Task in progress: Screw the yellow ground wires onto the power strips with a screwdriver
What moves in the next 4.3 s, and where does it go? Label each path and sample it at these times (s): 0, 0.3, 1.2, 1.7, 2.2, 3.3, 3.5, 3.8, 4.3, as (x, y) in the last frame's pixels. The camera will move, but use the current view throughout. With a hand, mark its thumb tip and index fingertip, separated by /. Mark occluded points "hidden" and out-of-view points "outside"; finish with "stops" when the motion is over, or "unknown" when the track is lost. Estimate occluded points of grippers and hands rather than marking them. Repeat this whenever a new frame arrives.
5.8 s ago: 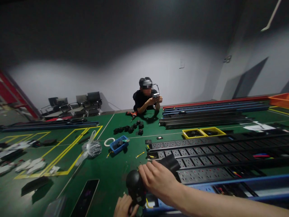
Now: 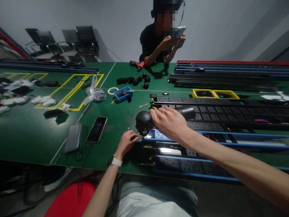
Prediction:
black cordless screwdriver: (147, 121) (150, 118) (145, 122) (141, 127) (142, 125) (146, 121) (145, 122) (143, 122) (144, 119)
right hand: (156, 117)/(153, 116) (160, 116)/(156, 113) (150, 127)/(150, 118) (146, 128)/(147, 123) (151, 121)/(148, 119) (155, 121)/(151, 115) (154, 120)/(150, 116) (154, 120)/(150, 116) (154, 124)/(149, 116)

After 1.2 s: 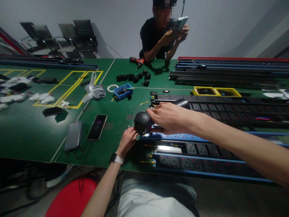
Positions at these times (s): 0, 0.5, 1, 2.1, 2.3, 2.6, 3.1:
black cordless screwdriver: (146, 121) (142, 125) (143, 123) (146, 119) (146, 120) (144, 120) (145, 117)
right hand: (151, 126)/(151, 116) (147, 127)/(148, 121) (152, 120)/(149, 117) (156, 119)/(152, 113) (155, 119)/(151, 114) (155, 119)/(151, 114) (155, 122)/(150, 114)

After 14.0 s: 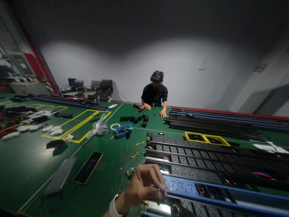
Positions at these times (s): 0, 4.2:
left hand: (163, 196)/(160, 193) (138, 160)/(138, 160)

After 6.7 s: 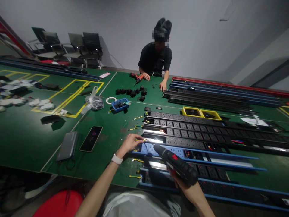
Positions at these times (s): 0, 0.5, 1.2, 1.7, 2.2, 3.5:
black cordless screwdriver: (178, 165) (168, 167) (173, 153) (162, 130) (161, 127) hidden
right hand: (169, 171)/(171, 178) (166, 168)/(167, 170) (168, 158)/(169, 157) (163, 136)/(171, 126) (167, 130)/(166, 117) unknown

